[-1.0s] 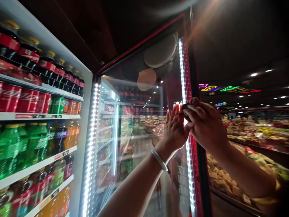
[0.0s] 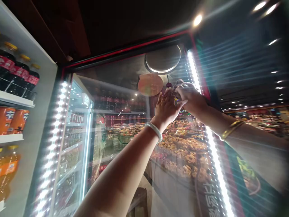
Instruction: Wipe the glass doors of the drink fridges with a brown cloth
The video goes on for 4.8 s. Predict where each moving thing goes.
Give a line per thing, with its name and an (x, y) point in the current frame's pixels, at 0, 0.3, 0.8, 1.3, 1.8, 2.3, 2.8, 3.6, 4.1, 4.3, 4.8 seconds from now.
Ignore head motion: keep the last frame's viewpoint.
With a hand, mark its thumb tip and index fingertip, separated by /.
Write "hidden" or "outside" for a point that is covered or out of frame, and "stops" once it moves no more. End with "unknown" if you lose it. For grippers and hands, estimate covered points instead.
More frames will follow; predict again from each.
brown cloth: (178, 97) (169, 91) (168, 91) (161, 90) (151, 92) (137, 93) (126, 98) (116, 95) (109, 100) (96, 103) (89, 102)
red-framed glass fridge door: (133, 145) (136, 144) (142, 142) (133, 140) (128, 139) (129, 140) (130, 139) (125, 137) (119, 137) stops
left hand: (185, 102)/(176, 90) (181, 106)/(172, 92) (179, 106)/(170, 91) (166, 103)/(161, 89) (154, 101)/(151, 88) (132, 99)/(130, 89) (122, 102)/(122, 91) (107, 104)/(108, 94) (101, 107)/(102, 97) (98, 108)/(99, 98) (90, 110)/(91, 100)

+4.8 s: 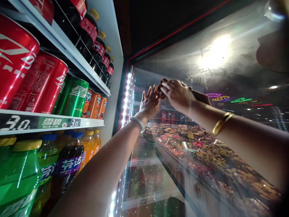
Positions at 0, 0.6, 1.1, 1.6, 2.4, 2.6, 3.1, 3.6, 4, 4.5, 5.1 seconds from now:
brown cloth: (166, 86) (167, 84) (164, 96) (164, 96) (151, 96) (156, 98) (153, 109) (157, 120) (154, 111) (160, 120) (158, 124)
red-framed glass fridge door: (199, 136) (193, 136) (186, 136) (184, 133) (180, 134) (180, 134) (181, 141) (185, 142) (184, 140) (184, 142) (186, 144)
left hand: (160, 98)/(160, 87) (158, 97)/(158, 86) (162, 99)/(159, 86) (161, 101)/(159, 89) (145, 102)/(147, 94) (143, 107)/(146, 98) (143, 119)/(145, 108) (148, 123)/(149, 113) (144, 122)/(144, 111) (144, 129)/(147, 118) (146, 132)/(147, 121)
right hand: (169, 93)/(159, 88) (168, 91)/(160, 84) (167, 105)/(159, 98) (164, 103)/(157, 95) (151, 104)/(146, 98) (156, 108)/(151, 103) (155, 117)/(149, 112) (158, 134)/(150, 126) (151, 122)/(145, 115) (155, 128)/(149, 119) (153, 136)/(150, 128)

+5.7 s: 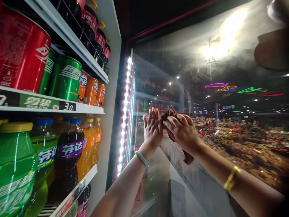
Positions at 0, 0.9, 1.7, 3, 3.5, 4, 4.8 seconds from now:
brown cloth: (171, 118) (187, 110) (222, 118) (269, 133) outside outside outside
red-framed glass fridge door: (199, 127) (213, 133) (216, 132) (220, 129) (217, 125) (204, 127) (225, 140)
left hand: (158, 122)/(156, 109) (175, 123)/(174, 108) (198, 130)/(201, 113) (243, 141)/(244, 119) (250, 141)/(251, 118) (272, 161)/(269, 136) outside
right hand: (169, 126)/(165, 119) (182, 123)/(179, 115) (214, 128)/(211, 118) (259, 142)/(256, 132) (279, 149)/(276, 138) outside outside

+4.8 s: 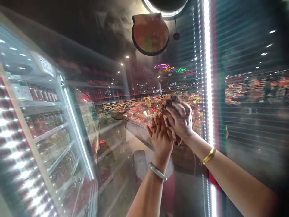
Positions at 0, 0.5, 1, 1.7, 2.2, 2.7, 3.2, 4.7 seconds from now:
brown cloth: (174, 105) (185, 114) (188, 125) (197, 140) (194, 143) (194, 149) (181, 155) (142, 165)
red-framed glass fridge door: (129, 118) (138, 121) (144, 123) (146, 124) (147, 122) (150, 125) (141, 122) (120, 136)
left hand: (165, 128)/(161, 115) (179, 133)/(174, 119) (182, 143)/(178, 128) (174, 150)/(171, 136) (168, 152)/(166, 141) (165, 156)/(164, 145) (154, 161)/(152, 149) (120, 172)/(119, 159)
right hand: (171, 115)/(168, 109) (181, 124)/(180, 117) (183, 135)/(183, 129) (188, 149)/(189, 141) (185, 152)/(187, 146) (186, 156)/(188, 149) (175, 163)/(175, 157) (138, 172)/(135, 165)

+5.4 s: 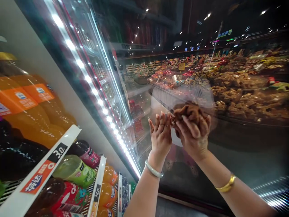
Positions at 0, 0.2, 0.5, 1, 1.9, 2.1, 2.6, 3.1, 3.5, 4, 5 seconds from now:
brown cloth: (189, 115) (193, 127) (173, 119) (163, 116) (156, 115) (154, 123) (139, 124) (133, 132) (143, 132) (151, 134) outside
red-framed glass fridge door: (181, 90) (177, 91) (173, 94) (174, 93) (164, 93) (163, 95) (160, 96) (164, 93) (174, 85) (176, 92) outside
left hand: (165, 128)/(167, 116) (162, 127)/(162, 117) (156, 129)/(154, 118) (153, 131)/(151, 119) (145, 129)/(142, 118) (140, 131)/(137, 120) (134, 135)/(129, 124) (133, 144)/(130, 134) (137, 145)/(133, 135) (147, 145)/(144, 137) outside
right hand: (182, 128)/(181, 122) (182, 135)/(180, 129) (167, 132)/(162, 127) (160, 128)/(154, 124) (152, 127)/(148, 123) (152, 130)/(146, 127) (140, 131)/(135, 129) (137, 139)/(133, 138) (146, 139)/(140, 139) (154, 143)/(147, 142) outside

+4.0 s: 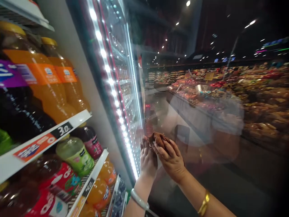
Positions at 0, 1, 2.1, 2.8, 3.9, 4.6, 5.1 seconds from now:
brown cloth: (159, 140) outside hidden hidden hidden hidden hidden
left hand: (153, 152)/(150, 141) outside unknown
right hand: (160, 151)/(152, 149) outside unknown

